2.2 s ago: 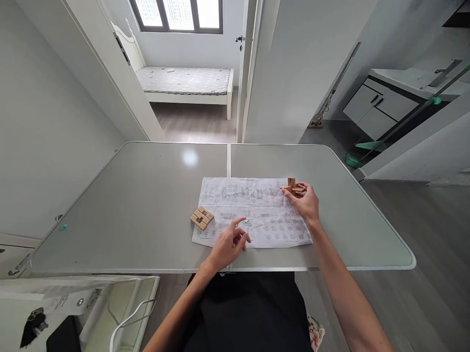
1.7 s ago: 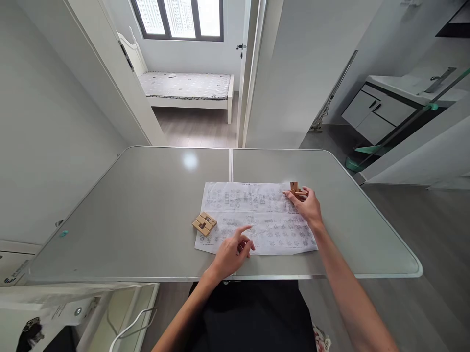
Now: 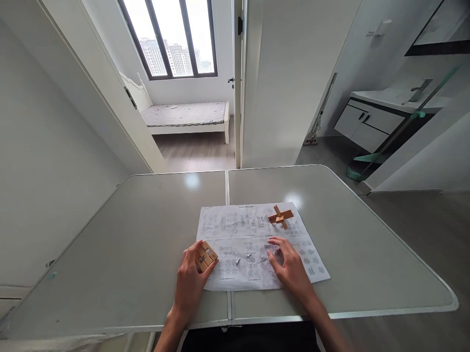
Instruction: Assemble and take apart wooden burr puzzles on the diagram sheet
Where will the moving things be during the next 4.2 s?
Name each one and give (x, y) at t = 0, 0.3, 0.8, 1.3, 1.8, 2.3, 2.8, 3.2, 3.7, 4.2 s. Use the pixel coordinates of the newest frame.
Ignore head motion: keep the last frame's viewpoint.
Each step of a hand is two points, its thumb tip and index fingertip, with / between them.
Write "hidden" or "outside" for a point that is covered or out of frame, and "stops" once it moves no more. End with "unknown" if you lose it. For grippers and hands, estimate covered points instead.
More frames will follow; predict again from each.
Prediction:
light wooden burr puzzle: (205, 256) (218, 261) (235, 263) (233, 262) (239, 265) (246, 271) (247, 275) (247, 272) (247, 281) (248, 283)
left hand: (213, 258)/(202, 242) (226, 267)/(218, 246) (242, 273)/(241, 250) (227, 276)/(225, 251) (237, 278)/(230, 248) (242, 278)/(243, 259) (248, 283)/(247, 264) (254, 286)/(249, 262) (256, 314)/(245, 269) (259, 310)/(247, 269)
right hand: (270, 251)/(267, 244) (274, 225)/(273, 220) (253, 269)/(244, 246) (249, 274)/(238, 249) (245, 287)/(247, 253) (243, 285)/(253, 266) (242, 285)/(251, 269) (242, 281)/(251, 266) (254, 274)/(254, 280) (256, 275)/(257, 287)

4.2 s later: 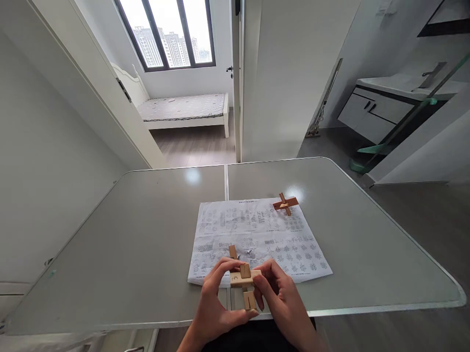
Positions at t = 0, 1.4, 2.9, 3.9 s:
light wooden burr puzzle: (246, 282) (239, 277) (219, 260) (222, 262)
light wooden notched piece: (234, 251) (234, 251) (231, 258) (226, 259)
left hand: (257, 311)/(244, 268) (249, 304)/(238, 266) (226, 274)/(216, 252) (226, 274)/(217, 251)
right hand: (254, 274)/(255, 285) (246, 269)/(245, 276) (233, 259)/(237, 264) (232, 265)/(229, 264)

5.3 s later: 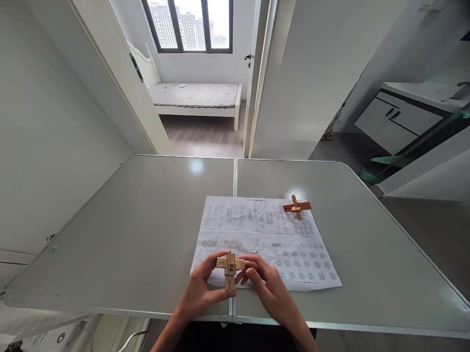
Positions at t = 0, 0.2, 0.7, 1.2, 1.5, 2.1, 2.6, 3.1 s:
light wooden burr puzzle: (231, 268) (234, 271) (235, 279) (255, 254) (308, 234) (314, 233) stops
light wooden notched piece: (231, 267) (235, 271) (236, 279) hidden hidden hidden hidden hidden
left hand: (236, 293)/(230, 254) (237, 298)/(234, 258) (240, 305)/(235, 263) (236, 279)/(233, 247) (235, 267)/(238, 261) (236, 267)/(239, 266) (235, 232)/(237, 236) (215, 193)/(206, 202)
right hand: (245, 269)/(237, 263) (243, 272)/(240, 267) (243, 271)/(249, 293) (267, 255)/(265, 284) (308, 236)/(307, 244) (313, 234)/(314, 236) (291, 251)/(290, 258) (274, 257)/(273, 267)

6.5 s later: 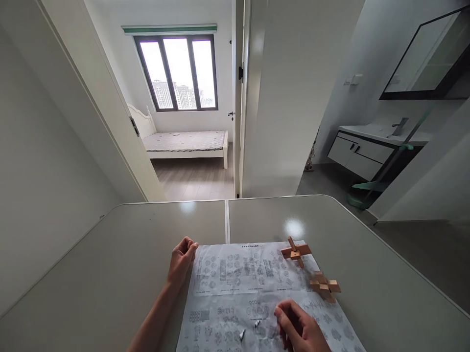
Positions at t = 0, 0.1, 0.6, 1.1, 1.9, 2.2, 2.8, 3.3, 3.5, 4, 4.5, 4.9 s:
reddish-brown wooden cross puzzle: (295, 252) (295, 252) (295, 252) (295, 252) (296, 252) (296, 252) (297, 256) (270, 268) (263, 280) (263, 304) (247, 282) (246, 279)
left hand: (198, 243)/(188, 252) (198, 243)/(188, 253) (199, 243)/(189, 253) (198, 243)/(188, 252) (200, 244)/(189, 253) (200, 244)/(189, 253) (202, 245)/(191, 254) (226, 263)/(218, 268) (251, 297)/(249, 265) (265, 337)/(267, 280) (261, 312)/(247, 266) (262, 309)/(247, 288)

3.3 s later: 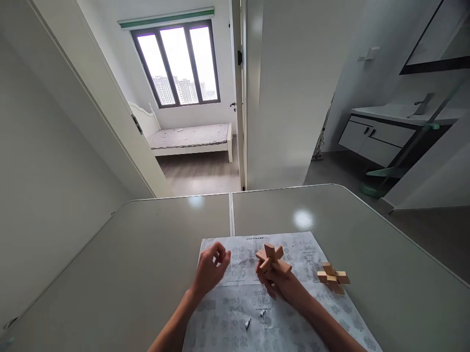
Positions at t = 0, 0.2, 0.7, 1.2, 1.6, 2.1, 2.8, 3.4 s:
reddish-brown wooden cross puzzle: (273, 260) (266, 272) (266, 294) (250, 274) (249, 271) (246, 267) (254, 267) (254, 270)
left hand: (229, 255)/(222, 260) (254, 288)/(252, 257) (269, 326)/(270, 272) (265, 302)/(250, 258) (266, 299)/(251, 280) (256, 288)/(248, 265) (262, 300)/(251, 246) (265, 296)/(256, 251)
right hand: (260, 269)/(258, 274) (256, 279)/(257, 288) (256, 294)/(267, 310) (256, 281)/(253, 281) (256, 280)/(257, 287) (254, 278)/(259, 291) (266, 265)/(274, 283) (263, 262)/(264, 267)

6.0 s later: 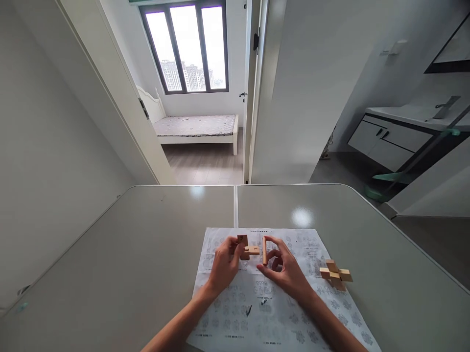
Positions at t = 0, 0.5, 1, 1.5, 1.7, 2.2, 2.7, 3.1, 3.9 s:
reddish-brown wooden cross puzzle: (245, 248) (240, 246) (250, 258) stops
reddish-brown flat wooden piece: (264, 250) (260, 262) (262, 250) stops
left hand: (242, 244)/(242, 248) (238, 240)/(239, 246) (248, 250)/(246, 256) (248, 251)/(244, 260) (248, 251)/(245, 260) (248, 251)/(244, 264) (247, 250)/(249, 270) (251, 253)/(249, 276) (253, 253)/(243, 268)
right hand: (257, 263)/(264, 239) (256, 270)/(257, 247) (253, 274)/(256, 257) (251, 278)/(254, 267) (251, 279)/(254, 269) (252, 277)/(255, 267) (253, 277)/(254, 266) (257, 271)/(258, 270) (257, 274)/(262, 281)

